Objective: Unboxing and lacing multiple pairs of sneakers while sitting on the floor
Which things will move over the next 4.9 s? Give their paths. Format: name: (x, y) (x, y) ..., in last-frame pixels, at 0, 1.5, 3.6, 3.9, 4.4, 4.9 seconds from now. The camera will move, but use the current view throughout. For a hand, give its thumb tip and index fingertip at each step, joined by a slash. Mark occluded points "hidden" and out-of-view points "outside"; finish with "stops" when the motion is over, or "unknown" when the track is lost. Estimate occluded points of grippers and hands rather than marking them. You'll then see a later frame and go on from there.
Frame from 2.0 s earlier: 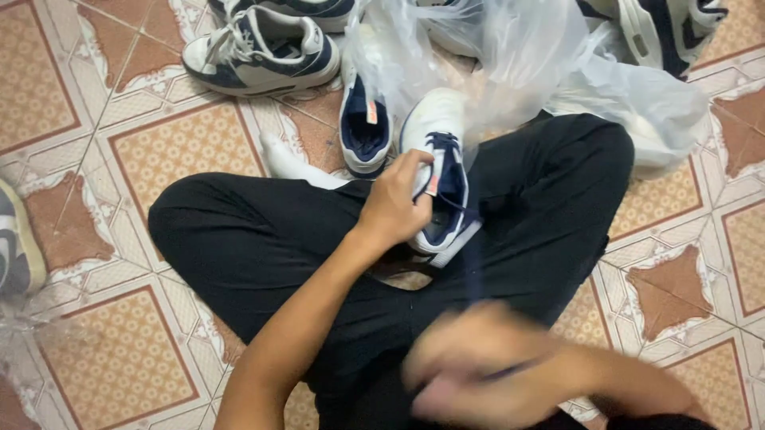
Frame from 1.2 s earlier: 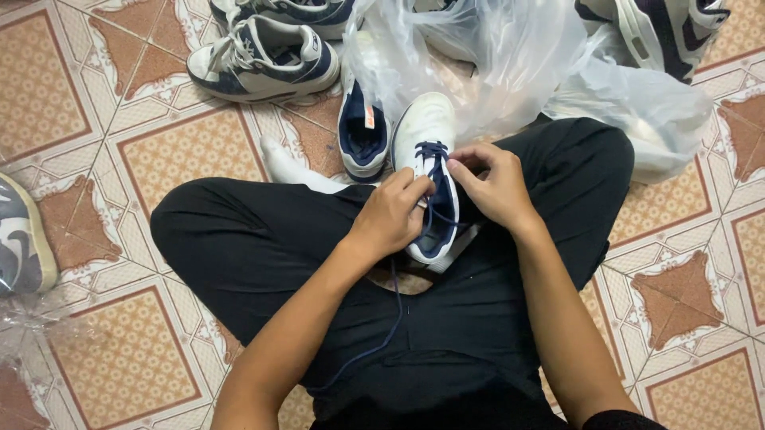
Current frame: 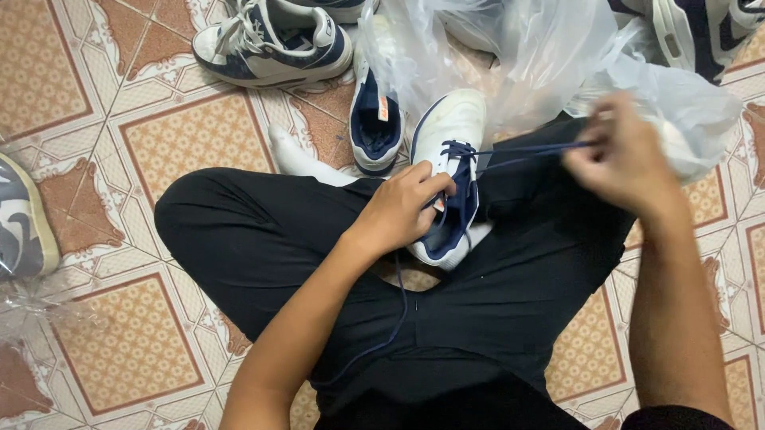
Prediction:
navy shoelace: (508, 152) (455, 157) (463, 161) (463, 161) (456, 159) (442, 160)
left hand: (427, 206)/(448, 194) (434, 215)/(453, 200) (429, 211)/(448, 201) (430, 216)/(450, 208) stops
right hand: (554, 163)/(575, 129) (470, 160)/(465, 146) unknown

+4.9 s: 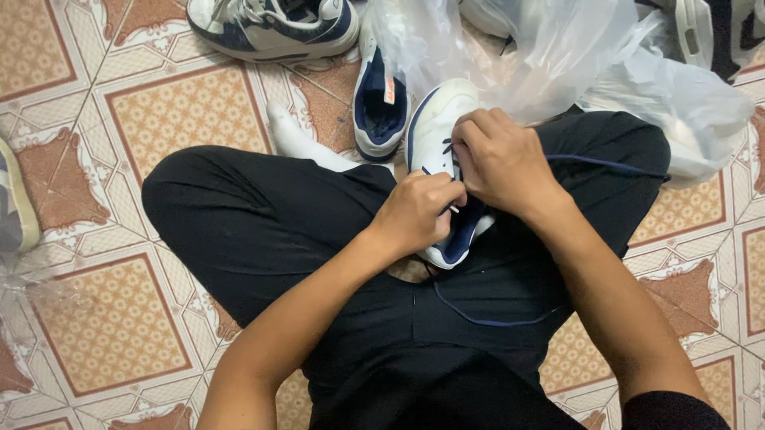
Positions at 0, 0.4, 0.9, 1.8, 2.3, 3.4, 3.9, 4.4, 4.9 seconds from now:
white sneaker with navy lining: (445, 171) (446, 169) (447, 169) (463, 168) (466, 171) (475, 177) (487, 183) stops
navy shoelace: (454, 150) (456, 148) (467, 134) (515, 103) (557, 94) hidden hidden hidden (526, 161)
left hand: (440, 205)/(462, 202) (438, 204)/(459, 202) (441, 212)/(454, 207) (442, 215)/(459, 207) (438, 218)/(460, 212) (449, 223)/(468, 219) (466, 236)/(485, 237) (465, 234)/(488, 231) (475, 248)/(491, 227)
right hand: (462, 146)/(462, 144) (465, 137)/(465, 120) (480, 100)/(488, 86) (547, 5)/(567, 36) outside/(664, 24) unknown

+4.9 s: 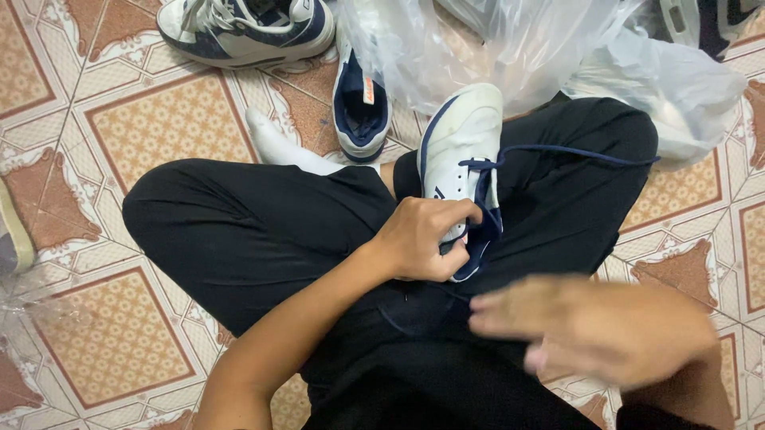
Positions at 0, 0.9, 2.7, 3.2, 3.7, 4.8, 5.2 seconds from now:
white sneaker with navy lining: (464, 177) (469, 175) (411, 202) stops
navy shoelace: (508, 153) (474, 162) hidden outside (542, 354) (415, 343) (433, 360)
left hand: (462, 244)/(476, 222) (452, 218)/(460, 176) (405, 230)/(400, 200) (570, 389)/(589, 279) outside (310, 264)/(332, 266) (467, 360)/(452, 278)
right hand: (520, 364)/(467, 326) (489, 161)/(490, 155) unknown

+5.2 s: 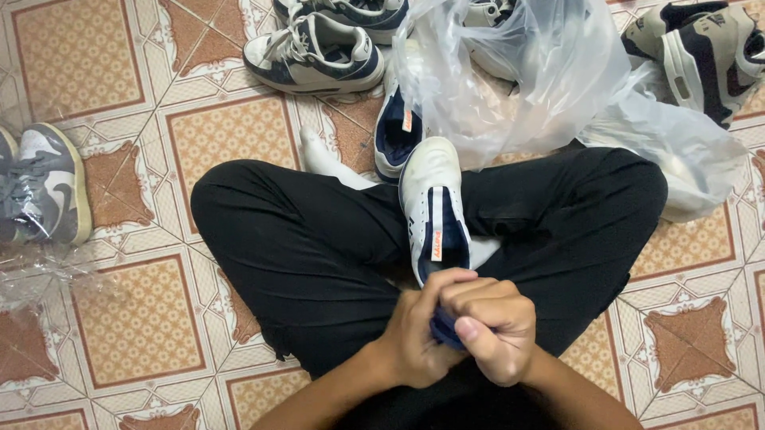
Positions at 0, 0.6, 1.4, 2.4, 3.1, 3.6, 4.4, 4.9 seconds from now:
white sneaker with navy lining: (434, 215) (434, 215) (434, 215) (431, 201) (431, 199) (434, 201) (436, 215) (351, 206)
navy shoelace: (446, 328) (497, 315) (459, 300) (450, 231) hidden hidden hidden hidden
left hand: (475, 341)/(467, 272) (478, 322)/(464, 314) (460, 327)/(454, 329) (444, 251)/(438, 250) (447, 264)/(438, 250) (448, 265)/(445, 251) (418, 257)/(402, 209) (328, 239)/(319, 186)
right hand: (459, 323)/(486, 343) (537, 298)/(500, 310) (479, 266)/(455, 268) (449, 202)/(449, 193) (441, 212)/(439, 198) (439, 220)/(438, 207) (451, 253)/(442, 232) (411, 164)/(406, 148)

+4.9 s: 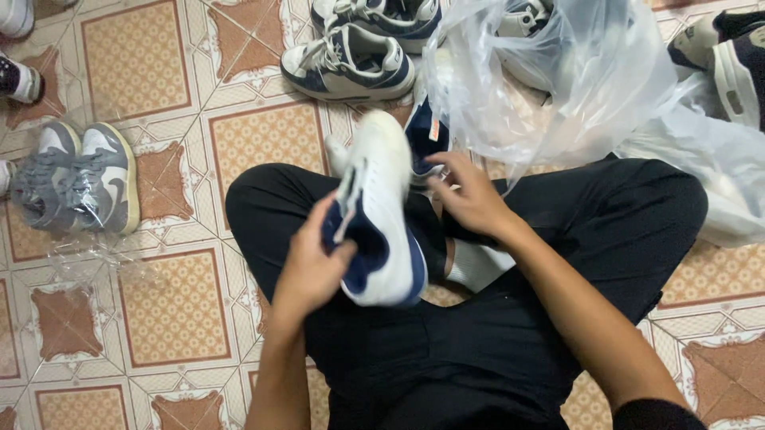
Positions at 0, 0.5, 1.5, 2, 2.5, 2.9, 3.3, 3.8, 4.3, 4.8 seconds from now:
white sneaker with navy lining: (377, 213) (416, 145) (452, 107) (429, 157) stops
white sneaker with navy lining: (430, 123) (466, 103) (499, 99) (486, 107) stops
gray and navy sneaker with white laces: (348, 66) (348, 66) (348, 66) (340, 59) (336, 67) (264, 120) (261, 140) (300, 151) stops
gray and navy sneaker with white laces: (377, 18) (377, 18) (377, 18) (377, 18) outside (288, 84) (318, 118) (370, 132) (370, 132) hidden
left hand: (352, 244)/(347, 192) (399, 156)/(390, 130) (443, 135)/(423, 102) (404, 56)/(397, 16) (406, 44)/(405, 8) (325, 97)/(324, 88) (342, 148)/(331, 122) (496, 277)/(498, 252) (486, 229)/(479, 196) (415, 232)/(408, 211)
right hand: (439, 174)/(434, 157) (487, 155)/(489, 138) (521, 149)/(519, 141) (488, 156)/(498, 127) (445, 196)/(450, 179) (504, 232)/(502, 205) (491, 219)/(489, 197) (529, 193)/(511, 176) (612, 184)/(597, 174) (480, 329)/(475, 315)

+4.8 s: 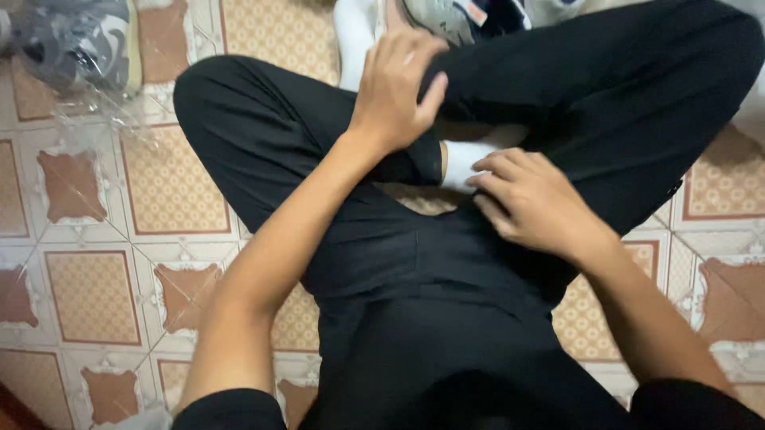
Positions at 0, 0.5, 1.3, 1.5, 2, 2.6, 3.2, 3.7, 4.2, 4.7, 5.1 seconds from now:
left hand: (434, 64)/(430, 31) (431, 145)/(435, 125) (456, 150)/(458, 116) (477, 187)/(479, 178) (485, 173)/(492, 169) outside outside outside outside outside (430, 12)/(392, 2)
right hand: (491, 178)/(488, 165) (485, 205)/(488, 194) (477, 182)/(478, 156) (472, 184)/(470, 165) (493, 224)/(496, 216) (473, 204)/(497, 199) (478, 198)/(501, 193) (476, 128)/(489, 130) outside outside outside

